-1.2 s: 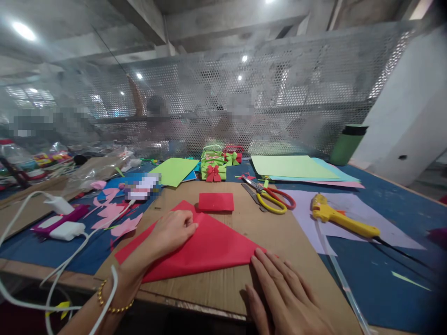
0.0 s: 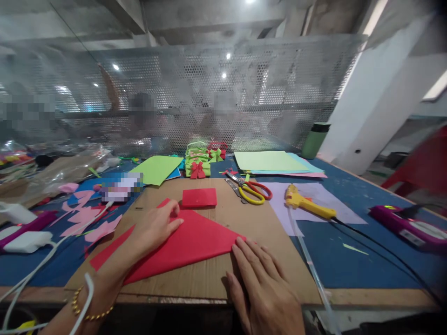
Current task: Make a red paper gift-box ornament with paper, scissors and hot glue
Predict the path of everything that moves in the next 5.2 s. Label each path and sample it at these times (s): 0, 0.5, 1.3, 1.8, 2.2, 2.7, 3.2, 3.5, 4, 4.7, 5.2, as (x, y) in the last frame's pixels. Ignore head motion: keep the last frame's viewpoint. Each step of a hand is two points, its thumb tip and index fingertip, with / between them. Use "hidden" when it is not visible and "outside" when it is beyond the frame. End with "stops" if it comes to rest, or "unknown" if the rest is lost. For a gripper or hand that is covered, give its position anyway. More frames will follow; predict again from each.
large red paper sheet: (182, 242) (182, 239) (179, 241) (177, 237) (181, 261) (200, 262) (200, 261) (201, 262) (192, 261) (192, 294) (209, 309)
small folded red paper box: (200, 197) (200, 197) (200, 197) (200, 197) (200, 197) (196, 197) (194, 190) stops
left hand: (179, 219)/(176, 218) (180, 218)/(177, 221) (179, 219)/(178, 217) (182, 220)/(180, 222) (194, 253)/(191, 239) (193, 254)/(191, 235) (192, 252)/(190, 238) (192, 251)/(189, 238) (189, 257)/(184, 229) (122, 284)/(143, 251) (128, 302)/(133, 305)
right hand: (232, 272)/(232, 245) (233, 273)/(233, 247) (237, 253)/(229, 250) (234, 242)/(230, 248) (238, 321)/(235, 330) (201, 206)/(206, 216) (204, 212)/(209, 219) (198, 225)/(207, 228) (191, 227)/(205, 226) (230, 265)/(243, 269) (253, 282)/(267, 282)

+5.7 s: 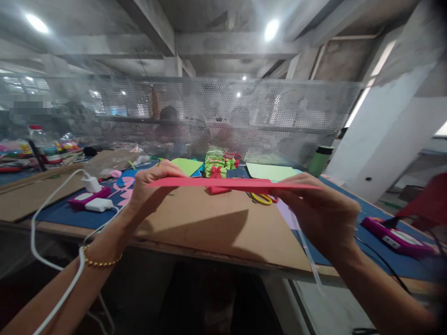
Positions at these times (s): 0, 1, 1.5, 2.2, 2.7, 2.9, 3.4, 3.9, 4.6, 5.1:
large red paper sheet: (230, 184) (223, 221) (224, 218) (224, 219) (225, 218) stops
left hand: (187, 179)/(188, 181) (187, 217)/(179, 225) (191, 212)/(183, 220) (193, 211)/(186, 219) (195, 208)/(188, 217) (196, 207)/(189, 217) (197, 209)/(189, 216) (196, 211)/(187, 212) (197, 212)/(201, 219) (211, 225)/(202, 216)
right hand: (278, 189)/(278, 193) (248, 240)/(253, 255) (245, 229)/(258, 246) (245, 233)/(254, 244) (244, 232)/(253, 243) (244, 233)/(253, 243) (244, 233)/(254, 243) (244, 233)/(254, 243) (233, 246)/(218, 234) (232, 247)/(219, 236)

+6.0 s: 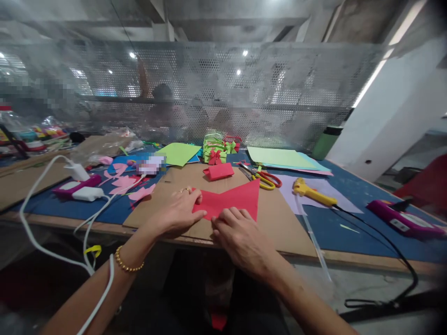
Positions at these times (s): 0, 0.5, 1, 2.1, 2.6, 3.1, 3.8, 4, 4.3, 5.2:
large red paper sheet: (230, 202) (231, 205) (227, 203) (228, 206) (227, 209) (222, 207) (220, 207) (217, 211) (214, 216) (215, 216)
flat metal knife: hidden hidden hidden hidden hidden hidden (252, 175) (265, 176) (277, 220) (275, 244)
yellow-handled scissors: (261, 181) (261, 181) (261, 181) (261, 181) (263, 176) (255, 170) (261, 171) stops
left hand: (203, 210)/(199, 206) (216, 216)/(202, 204) (191, 209)/(188, 204) (226, 248)/(222, 218) (223, 250)/(223, 217) (231, 252)/(221, 215) (225, 258)/(220, 218) (217, 256)/(215, 222) (205, 247)/(213, 228) (200, 244)/(211, 231)
right hand: (213, 232)/(215, 230) (234, 239)/(234, 241) (237, 239)/(233, 237) (232, 247)/(236, 241) (272, 185)/(275, 183) (258, 176)/(260, 170) (256, 184)/(259, 184) (274, 181)/(276, 185) (304, 224)/(301, 225) (290, 245)/(283, 247)

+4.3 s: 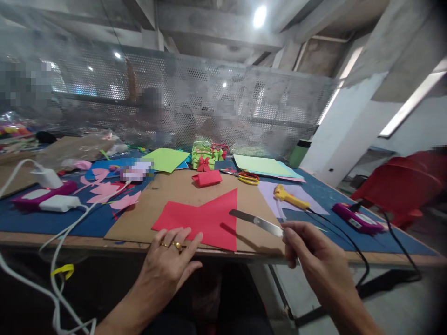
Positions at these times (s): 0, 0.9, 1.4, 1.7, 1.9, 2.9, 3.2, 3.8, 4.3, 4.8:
large red paper sheet: (204, 222) (204, 223) (208, 223) (208, 224) (208, 224) (211, 223) (212, 224) (206, 223) (217, 225) (217, 225)
flat metal knife: (262, 224) (260, 247) (247, 258) (249, 262) (248, 263) (228, 259) (221, 257) (217, 254) (232, 259) (226, 255)
left hand: (194, 255)/(202, 235) (190, 253)/(201, 238) (208, 237)/(211, 222) (206, 225)/(212, 219) (206, 225)/(213, 218) (205, 221)/(213, 217) (203, 221)/(213, 217) (174, 213)/(178, 206) (187, 218)/(195, 204) (186, 221)/(203, 219)
right hand: (284, 227)/(281, 228) (273, 246)/(267, 249) (255, 258)/(245, 258) (260, 263)/(250, 263) (260, 262)/(250, 264) (238, 257)/(234, 273) (228, 256)/(230, 272) (223, 257)/(222, 269) (239, 259)/(233, 256) (234, 259)/(230, 254)

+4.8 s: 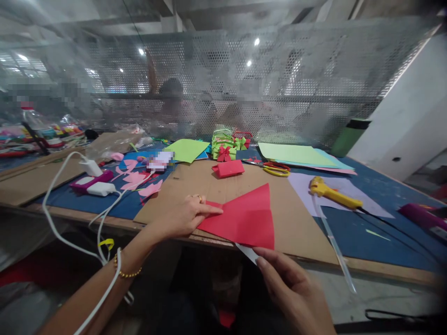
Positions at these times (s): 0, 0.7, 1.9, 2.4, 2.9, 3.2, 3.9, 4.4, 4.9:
large red paper sheet: (239, 220) (239, 219) (240, 219) (240, 219) (243, 222) (245, 222) (245, 221) (260, 145) (272, 147)
flat metal knife: (248, 252) (243, 254) (214, 244) (203, 239) (296, 226) (292, 180) (286, 184) (281, 186) (281, 186)
left hand: (206, 212)/(223, 212) (210, 213)/(225, 213) (200, 211)/(223, 213) (199, 211)/(223, 212) (215, 223)/(224, 210) (227, 250)/(232, 209) (219, 229)/(232, 217) (189, 191)/(185, 209) (190, 188)/(188, 205)
right hand: (258, 259)/(253, 252) (256, 256)/(248, 255) (220, 244)/(216, 246) (208, 242)/(207, 242) (347, 237)/(329, 224) (300, 183)/(295, 181) (272, 194)/(253, 191) (285, 152)/(284, 155) (281, 138)/(286, 136)

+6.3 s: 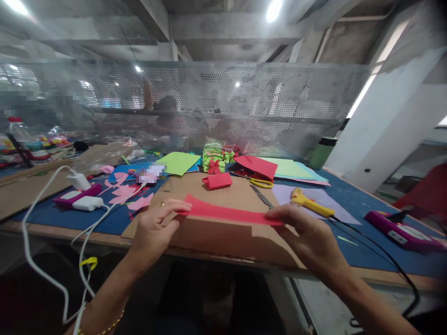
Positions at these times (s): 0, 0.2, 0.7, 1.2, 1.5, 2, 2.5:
red paper strip: (230, 214) (224, 237) (225, 230) stops
left hand: (181, 218)/(189, 215) (182, 233)/(193, 234) (191, 220)/(192, 226) (191, 219)/(188, 227) (191, 219)/(188, 228) (189, 218)/(187, 225) (188, 216)/(188, 222)
right hand: (270, 223)/(268, 223) (268, 246)/(257, 248) (259, 234)/(265, 245) (259, 230)/(264, 241) stops

